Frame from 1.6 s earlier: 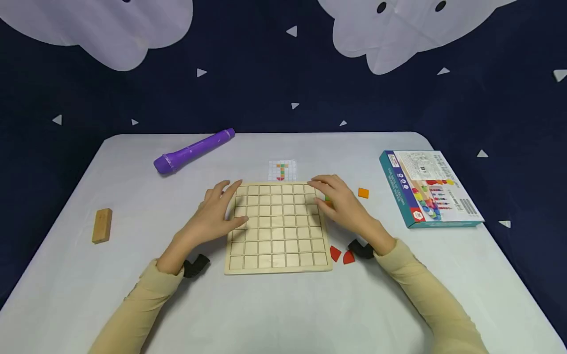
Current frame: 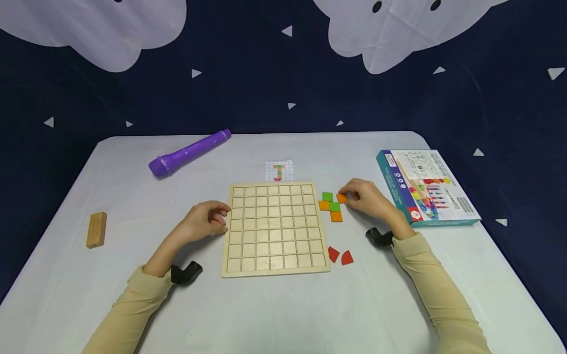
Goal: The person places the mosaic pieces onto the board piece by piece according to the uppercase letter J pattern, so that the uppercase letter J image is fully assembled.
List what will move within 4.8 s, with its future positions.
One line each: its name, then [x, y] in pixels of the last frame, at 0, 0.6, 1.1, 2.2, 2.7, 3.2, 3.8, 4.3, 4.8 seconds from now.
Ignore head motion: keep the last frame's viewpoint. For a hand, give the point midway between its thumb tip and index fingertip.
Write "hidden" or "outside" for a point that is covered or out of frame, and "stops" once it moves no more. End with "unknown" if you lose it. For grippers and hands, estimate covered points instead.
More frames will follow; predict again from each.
orange square tile: [342, 198] [345, 198] [333, 199] [289, 192] [272, 197] [265, 199] stops
right hand: [343, 198] [346, 199] [334, 200] [290, 194] [274, 198] [266, 200] [262, 202] [261, 199] [279, 194]

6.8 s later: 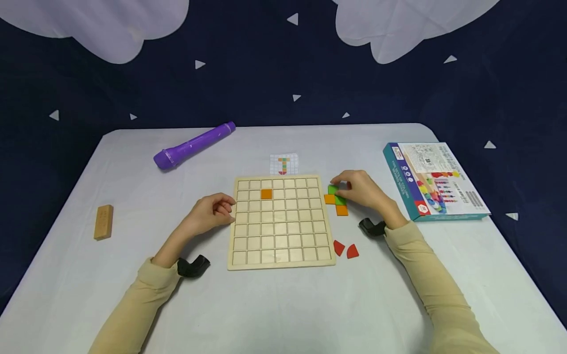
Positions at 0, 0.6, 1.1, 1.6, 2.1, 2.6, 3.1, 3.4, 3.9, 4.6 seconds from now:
green square tile: [333, 190] [333, 190] [334, 187] [324, 183] [308, 186] [292, 191] [284, 195] [281, 195] stops
right hand: [335, 187] [334, 189] [335, 188] [325, 184] [309, 187] [293, 191] [286, 195] [283, 196] [279, 196] [290, 187]

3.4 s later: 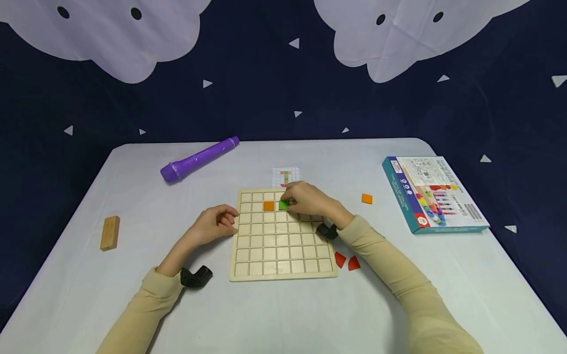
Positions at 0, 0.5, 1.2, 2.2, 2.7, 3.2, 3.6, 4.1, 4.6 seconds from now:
orange square tile: [330, 210] [330, 210] [330, 210] [330, 210] [330, 210] [330, 210] [331, 209] [325, 203] [312, 202]
right hand: [285, 206] [281, 206] [292, 198] [318, 200] [327, 203] [330, 210] [332, 211] [326, 204] [312, 202]

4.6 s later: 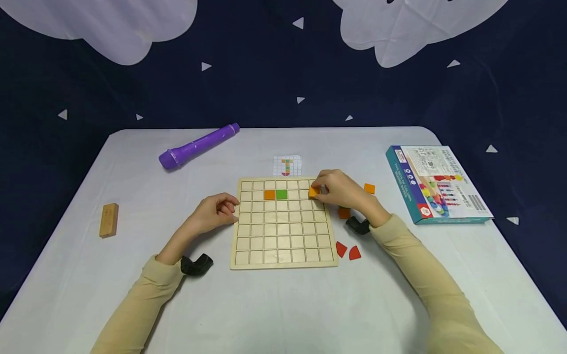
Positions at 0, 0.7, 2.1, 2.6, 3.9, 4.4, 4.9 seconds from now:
orange square tile: [314, 193] [298, 193] [293, 194] stops
right hand: [314, 193] [298, 195] [294, 194] [307, 197] [341, 211] [345, 218] [346, 218]

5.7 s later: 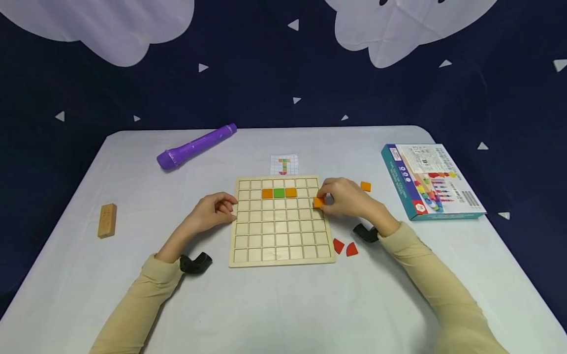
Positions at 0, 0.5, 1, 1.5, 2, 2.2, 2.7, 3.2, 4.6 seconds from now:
orange square tile: [318, 203] [302, 200] [292, 200] [286, 203] [282, 204] stops
right hand: [320, 205] [306, 202] [295, 202] [288, 204] [285, 205] [283, 205] [280, 206] [279, 204] [324, 197]

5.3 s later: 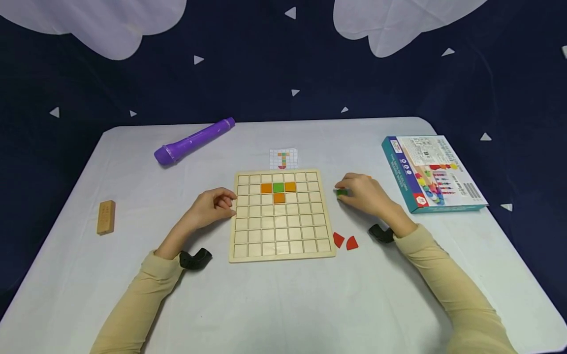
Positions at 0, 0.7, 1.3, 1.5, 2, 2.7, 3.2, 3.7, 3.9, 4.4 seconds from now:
green square tile: [341, 193] [341, 194] [340, 195] [339, 194] [326, 193] [309, 197] [299, 199] [290, 203] [286, 206] [282, 209]
right hand: [339, 193] [343, 194] [343, 196] [340, 195] [328, 194] [310, 197] [301, 200] [291, 205] [288, 208] [283, 211]

